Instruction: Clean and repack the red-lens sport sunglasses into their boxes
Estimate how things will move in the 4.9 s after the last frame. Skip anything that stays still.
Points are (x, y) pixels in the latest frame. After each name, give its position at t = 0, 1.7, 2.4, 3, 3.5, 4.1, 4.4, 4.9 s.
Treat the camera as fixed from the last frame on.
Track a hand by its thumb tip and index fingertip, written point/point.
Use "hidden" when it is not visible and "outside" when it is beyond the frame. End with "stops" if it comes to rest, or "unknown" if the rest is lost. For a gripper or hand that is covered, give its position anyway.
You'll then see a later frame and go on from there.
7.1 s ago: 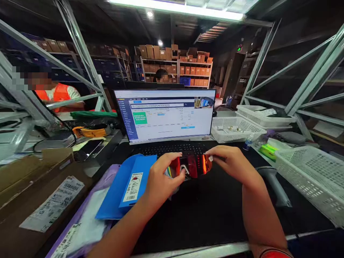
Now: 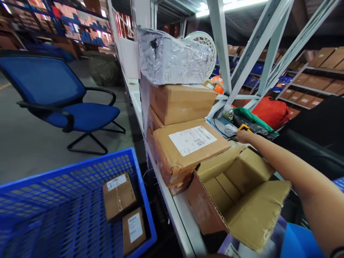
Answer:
light grey cleaning cloth: (230, 130) hidden hidden hidden hidden outside hidden hidden

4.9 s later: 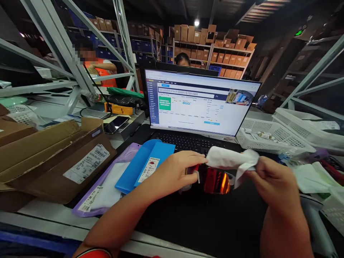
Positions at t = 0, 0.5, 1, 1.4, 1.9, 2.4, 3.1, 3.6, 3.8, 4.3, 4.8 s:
red-lens sport sunglasses: (210, 179) (207, 186) (209, 186) (209, 180) (210, 191) (209, 189) (207, 182) (204, 177) (202, 180) (226, 144) (246, 148)
light grey cleaning cloth: (234, 161) (213, 200) (220, 203) (215, 185) (232, 170) (232, 153) (217, 170) (216, 187) (216, 194) (221, 166) (228, 160)
left hand: (194, 171)/(210, 162) (202, 176)/(204, 173) (200, 172)/(207, 171) (205, 170)/(209, 167) (201, 171)/(211, 170) (201, 172)/(210, 170) (199, 166)/(208, 162) (196, 162)/(206, 159) (198, 164)/(208, 160) (196, 162)/(203, 157) (217, 177)/(218, 170)
right hand: (247, 169)/(270, 184) (213, 185)/(233, 193) (224, 199)/(246, 199) (213, 171)/(226, 175) (236, 165)/(236, 148) (239, 152)/(246, 159) (228, 196)/(225, 202) unknown

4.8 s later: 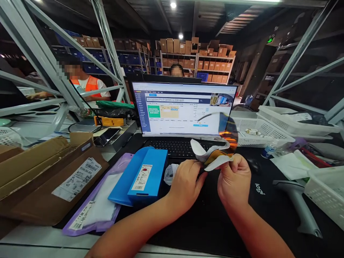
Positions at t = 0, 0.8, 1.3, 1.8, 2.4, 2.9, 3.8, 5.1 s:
red-lens sport sunglasses: (225, 143) (212, 157) (217, 150) (214, 159) (206, 157) (204, 153) (218, 148) (200, 158)
light grey cleaning cloth: (210, 156) (218, 168) (216, 172) (225, 175) (214, 177) (196, 178) (221, 170) (194, 176)
left hand: (204, 173)/(205, 167) (207, 178)/(204, 185) (208, 181)/(203, 188) unknown
right hand: (221, 157)/(233, 172) (220, 151)/(232, 167) (222, 153)/(234, 169) (222, 153)/(234, 167) (216, 158)/(231, 172) (200, 170)/(217, 188) (221, 162)/(243, 176) (201, 162)/(210, 176)

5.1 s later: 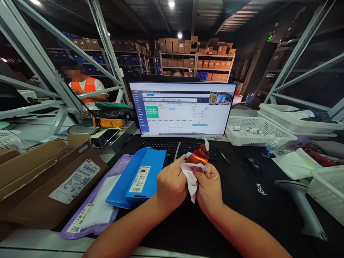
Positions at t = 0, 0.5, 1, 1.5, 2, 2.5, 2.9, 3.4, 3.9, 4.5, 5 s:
red-lens sport sunglasses: (197, 158) (197, 158) (196, 158) (196, 155) (196, 162) (194, 173) (197, 183) (198, 181) (198, 185) (195, 193) (198, 195)
light grey cleaning cloth: (191, 178) (190, 174) (189, 173) (195, 170) (204, 169) (258, 160) (207, 198) (201, 202) (205, 206) (207, 200) (216, 207)
left hand: (191, 170)/(192, 168) (191, 168)/(191, 171) (189, 168)/(191, 169) (190, 168)/(191, 170) (191, 169)/(191, 170) (185, 180)/(184, 176) (192, 194)/(186, 187) (192, 186)/(188, 190) (195, 188)/(193, 195) (195, 196)/(189, 197) (193, 202)/(189, 194)
right hand: (198, 164)/(208, 177) (198, 163)/(208, 178) (193, 166)/(209, 182) (202, 159)/(215, 173) (209, 153)/(225, 164) (263, 155)/(294, 174) (207, 190)/(230, 179) (199, 191)/(221, 185) (198, 192)/(212, 190) (207, 193)/(227, 184) (218, 206)/(238, 190)

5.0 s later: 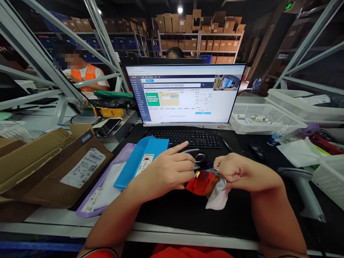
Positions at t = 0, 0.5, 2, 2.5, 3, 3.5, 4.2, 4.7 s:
red-lens sport sunglasses: (201, 183) (199, 178) (198, 168) (200, 176) (200, 172) (204, 163) (196, 152) (189, 144)
light grey cleaning cloth: (219, 193) (216, 185) (205, 185) (212, 181) (216, 175) (222, 154) (251, 144) (216, 153)
left hand: (196, 189)/(192, 181) (195, 179)/(191, 175) (195, 175)/(190, 177) (198, 178)/(191, 177) (199, 177)/(192, 175) (200, 171)/(194, 169) (189, 160)/(184, 165) (193, 157)/(181, 163)
right hand: (221, 193)/(242, 178) (217, 185)/(237, 170) (200, 176)/(221, 176) (204, 177)/(227, 169) (208, 176)/(230, 166) (223, 149)/(243, 148) (268, 127)/(281, 142) (227, 136)/(229, 150)

